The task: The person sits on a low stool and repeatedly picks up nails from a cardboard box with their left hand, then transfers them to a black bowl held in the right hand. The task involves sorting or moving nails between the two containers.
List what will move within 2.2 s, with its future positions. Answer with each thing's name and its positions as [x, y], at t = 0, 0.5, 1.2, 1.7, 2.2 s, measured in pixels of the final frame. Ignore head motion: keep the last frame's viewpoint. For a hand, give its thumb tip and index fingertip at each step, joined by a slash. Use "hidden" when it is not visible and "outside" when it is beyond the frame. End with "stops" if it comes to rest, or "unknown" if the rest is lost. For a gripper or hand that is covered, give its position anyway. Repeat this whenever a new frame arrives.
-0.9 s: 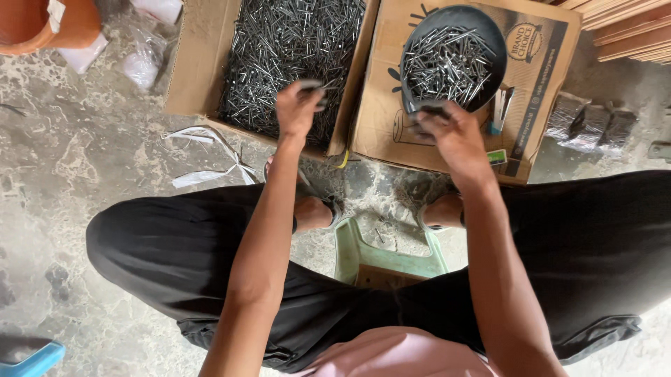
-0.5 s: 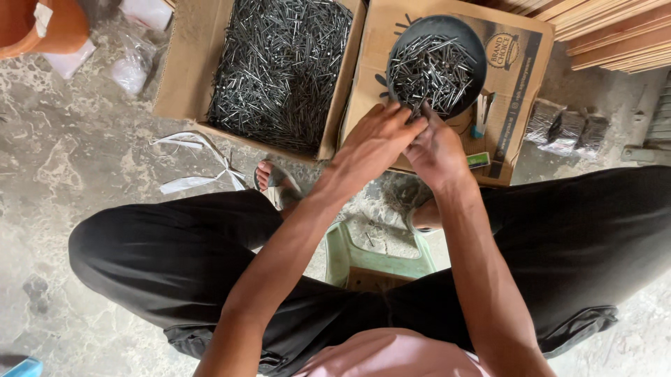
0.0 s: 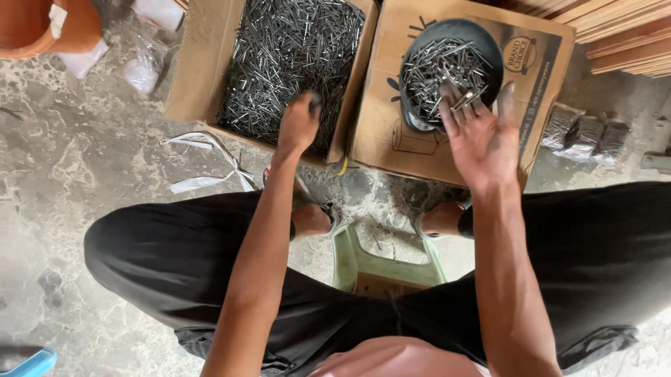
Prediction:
small bunch of steel nails: hidden hidden hidden [301, 128] [306, 102]
left hand: [324, 111]/[323, 104] [319, 142]/[311, 130] [319, 139]/[316, 137] [308, 132]/[307, 127] [318, 103]/[309, 95]
right hand: [515, 86]/[460, 83] [449, 96]/[434, 88] [424, 117]/[416, 107] [421, 121]/[413, 112] [403, 130]/[397, 120]

